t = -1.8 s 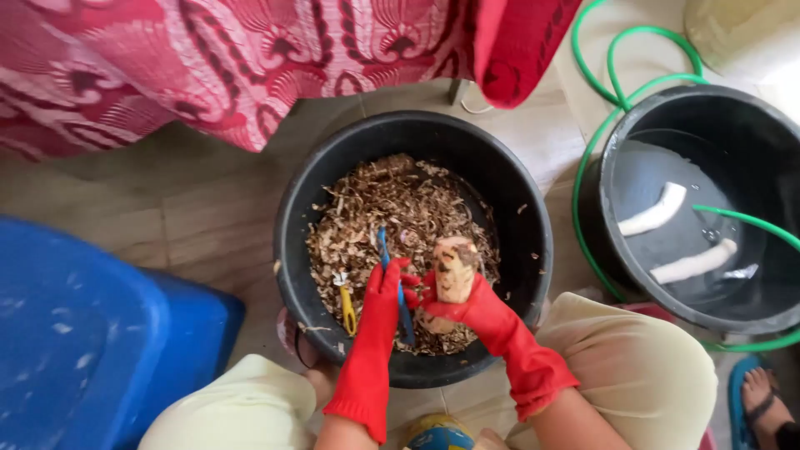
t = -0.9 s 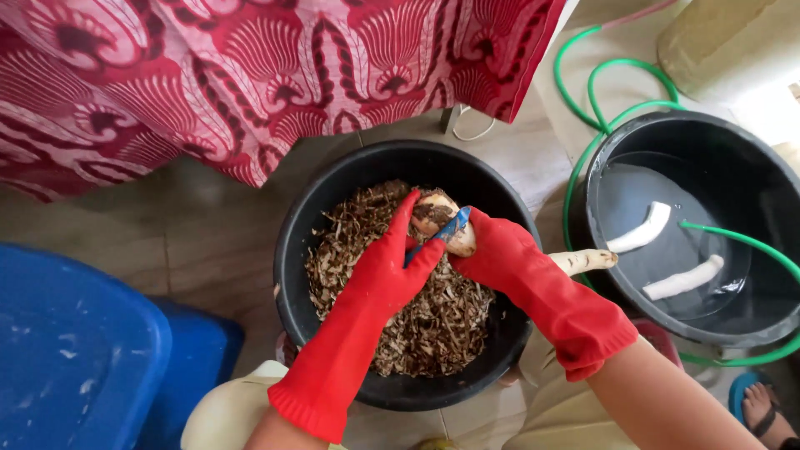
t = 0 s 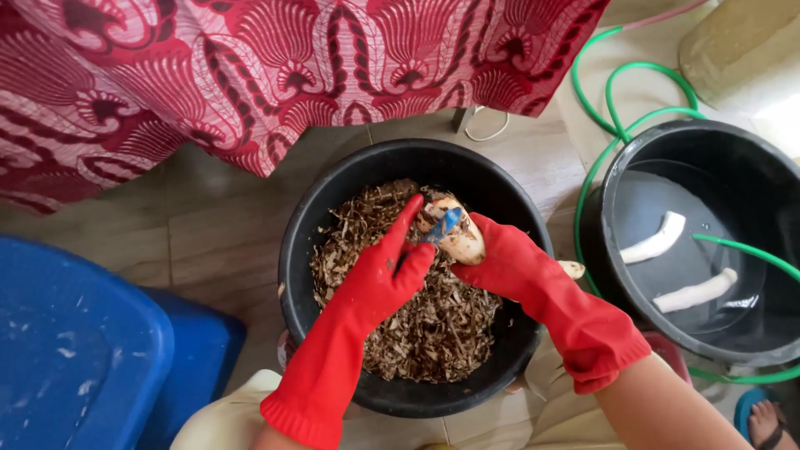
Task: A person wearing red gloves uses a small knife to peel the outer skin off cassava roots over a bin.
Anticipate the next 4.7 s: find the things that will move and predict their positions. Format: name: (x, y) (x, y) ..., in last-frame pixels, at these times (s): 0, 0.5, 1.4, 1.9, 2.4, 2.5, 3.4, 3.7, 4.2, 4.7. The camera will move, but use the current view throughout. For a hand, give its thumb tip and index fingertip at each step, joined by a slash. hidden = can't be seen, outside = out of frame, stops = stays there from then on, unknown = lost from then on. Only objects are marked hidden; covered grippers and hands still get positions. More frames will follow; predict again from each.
long cassava root: (494, 252) (502, 251) (536, 260) (529, 258) (474, 255) (473, 257) (483, 269) (493, 281) (505, 286) (496, 274)
blue peeler: (425, 240) (400, 256) (416, 244) (394, 256) (428, 235) (413, 217) (429, 235) (436, 242) (450, 255) (407, 202)
left hand: (427, 246)/(418, 200) (411, 225)/(422, 213) (429, 226)/(417, 207) (404, 220)/(414, 220) (439, 237)/(431, 182) (421, 226)/(430, 195) (442, 247)/(428, 181) (443, 252)/(429, 180) (465, 265)/(437, 181) (412, 204)/(425, 178)
right hand: (450, 272)/(455, 235) (458, 275)/(464, 242) (466, 261)/(472, 242) (468, 267)/(464, 232) (450, 285)/(444, 256) (448, 293)/(444, 260) (493, 219)/(453, 262) (503, 206)/(448, 261) (521, 206)/(463, 269) (515, 206)/(453, 255)

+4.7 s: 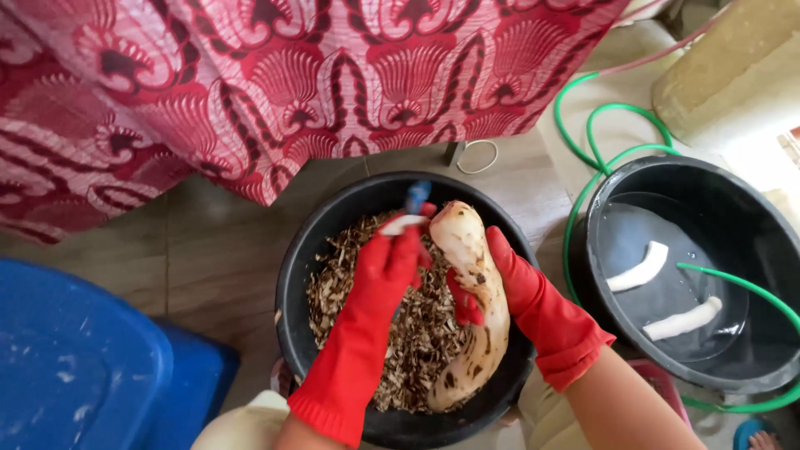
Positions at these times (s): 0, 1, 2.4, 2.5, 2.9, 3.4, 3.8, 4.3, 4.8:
long cassava root: (490, 300) (461, 277) (495, 302) (501, 299) (500, 307) (504, 307) (502, 309) (509, 310) (483, 308)
blue peeler: (408, 231) (392, 224) (371, 234) (377, 231) (397, 237) (404, 245) (366, 255) (371, 229) (385, 260)
left hand: (412, 233)/(424, 209) (392, 227)/(386, 195) (378, 228)/(373, 220) (381, 221)/(378, 203) (403, 237)/(388, 203) (408, 250)/(373, 201) (363, 223)/(370, 207) (376, 223)/(378, 208) (399, 227)/(394, 237)
right hand: (507, 235)/(449, 282) (443, 246)/(462, 213) (454, 245)/(445, 275) (465, 238)/(455, 273) (458, 245)/(448, 287) (464, 244)/(450, 282) (463, 247)/(453, 289) (464, 245)/(458, 287) (453, 250)/(417, 282)

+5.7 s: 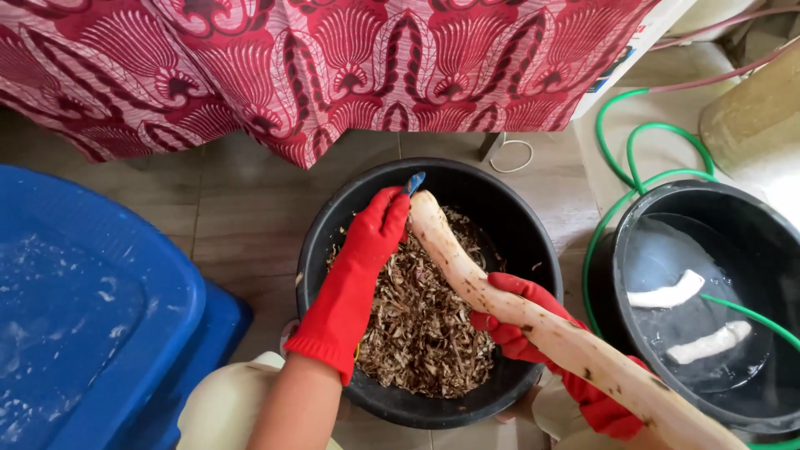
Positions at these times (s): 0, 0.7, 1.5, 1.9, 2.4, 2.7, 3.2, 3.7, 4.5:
long cassava root: (519, 312) (518, 323) (517, 318) (501, 308) (539, 231) (583, 211) (649, 212) (645, 216) (651, 222)
blue peeler: (400, 210) (381, 230) (392, 237) (392, 292) (423, 352) stops
yellow-handled metal peeler knife: hidden (355, 343) (355, 343) (351, 331) (348, 324) (350, 321) (429, 301) (476, 283) (433, 293)
left hand: (403, 202)/(407, 198) (383, 195)/(408, 199) (395, 202)/(404, 200) (401, 253)/(411, 257) (370, 323)/(356, 320) (372, 321)/(359, 322) (430, 288)/(438, 277) (470, 281)/(481, 270) (446, 287)/(417, 249)
right hand: (495, 278)/(477, 304) (500, 290)/(473, 314) (491, 278)/(471, 306) (479, 266)/(462, 262) (525, 221)/(520, 214) (564, 215)/(564, 183) (639, 199)/(626, 196) (621, 211)/(611, 203) (647, 215)/(631, 210)

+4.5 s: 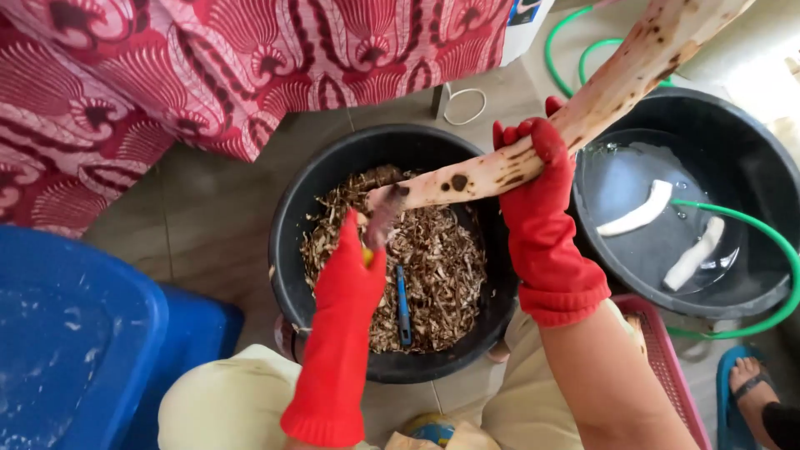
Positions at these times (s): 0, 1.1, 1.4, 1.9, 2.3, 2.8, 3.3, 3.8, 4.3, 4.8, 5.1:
long cassava root: (556, 135) (555, 130) (550, 132) (547, 132) (549, 133) (542, 141) (543, 131) (545, 134) (536, 137) (538, 132) (541, 132)
yellow-handled metal peeler knife: (371, 250) (423, 245) (425, 241) (423, 238) (395, 227) (439, 233) (436, 219) (437, 235) (442, 224) (427, 241) (431, 246)
left hand: (388, 242)/(357, 213) (431, 223)/(438, 238) (432, 218)/(444, 236) (433, 209)/(441, 228) (406, 217)/(412, 220) (443, 251)/(430, 218) (451, 232)/(446, 227) (444, 239)/(439, 234) (451, 254)/(442, 223) (435, 258)/(425, 237) (431, 271)/(419, 236)
right hand: (551, 129)/(537, 127) (529, 135)/(531, 111) (524, 137)/(527, 119) (520, 137)/(520, 121) (520, 137)/(520, 121) (496, 140)/(511, 127) (497, 140)/(510, 126) (497, 148)/(511, 131) (495, 144)/(509, 128) stops

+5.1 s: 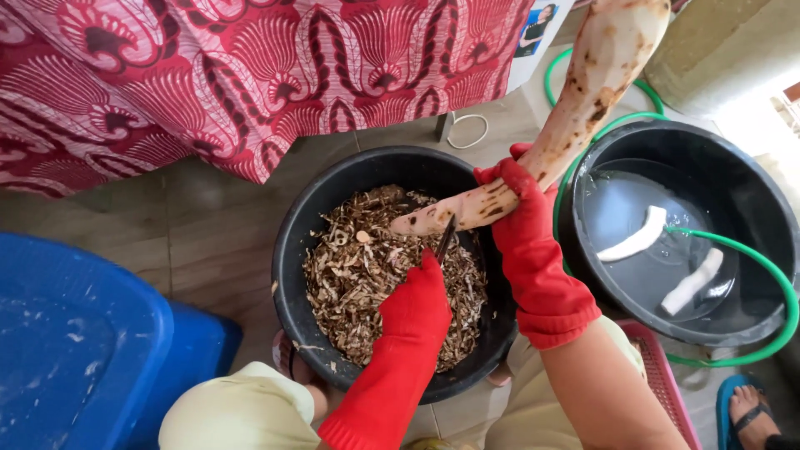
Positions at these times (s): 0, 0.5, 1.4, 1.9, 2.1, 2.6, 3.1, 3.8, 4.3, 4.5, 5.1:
long cassava root: (544, 160) (547, 162) (539, 162) (536, 165) (519, 163) (548, 165) (543, 173) (561, 175) (559, 173) (556, 169) (544, 184)
yellow-handled metal peeler knife: (435, 265) (431, 250) (392, 260) (331, 273) (338, 257) (396, 242) (399, 239) (422, 238) (416, 228) (370, 234) (351, 242)
left hand: (433, 290)/(423, 256) (433, 270)/(429, 228) (404, 256)/(395, 238) (348, 237)/(351, 229) (367, 226)/(355, 216) (403, 228)/(409, 233) (411, 223)/(417, 233) (428, 257)/(414, 220) (429, 237)/(423, 233) (380, 225)/(372, 210) (367, 231)/(356, 220)
right hand: (504, 169)/(515, 150) (513, 165)/(520, 153) (513, 167)/(514, 154) (528, 160)/(515, 140) (494, 168)/(495, 152) (511, 163)/(532, 147) (504, 171)/(519, 160) (509, 169)/(530, 163) (505, 168)/(527, 163) (505, 166)/(524, 159) (521, 170)/(519, 175)

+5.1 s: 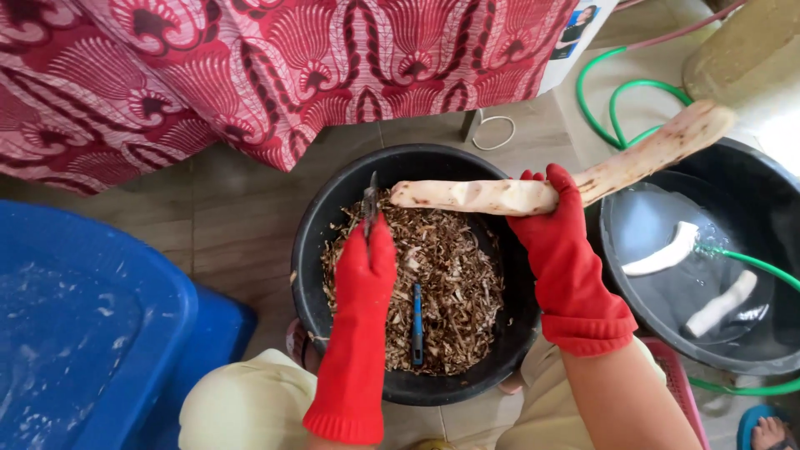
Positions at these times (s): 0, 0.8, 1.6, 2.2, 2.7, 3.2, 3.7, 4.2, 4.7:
long cassava root: (569, 190) (553, 200) (560, 197) (582, 178) (567, 181) (550, 185) (532, 199) (504, 214) (483, 225)
yellow-handled metal peeler knife: (369, 238) (406, 236) (397, 235) (394, 247) (367, 275) (392, 265) (359, 346) (391, 319) (409, 275)
left hand: (385, 227)/(375, 215) (431, 223)/(367, 180) (418, 232)/(384, 192) (402, 241)/(376, 210) (384, 247)/(379, 230) (412, 267)/(400, 223) (414, 366)/(412, 303) (445, 339)/(436, 283) (464, 284)/(448, 242)
right hand: (545, 174)/(542, 179) (531, 180)/(524, 186) (532, 182)/(530, 187) (550, 180)/(568, 153) (567, 196)/(569, 115) (578, 163)/(567, 149) (579, 162)/(557, 152) (519, 172)/(508, 175) (496, 179)/(477, 179)

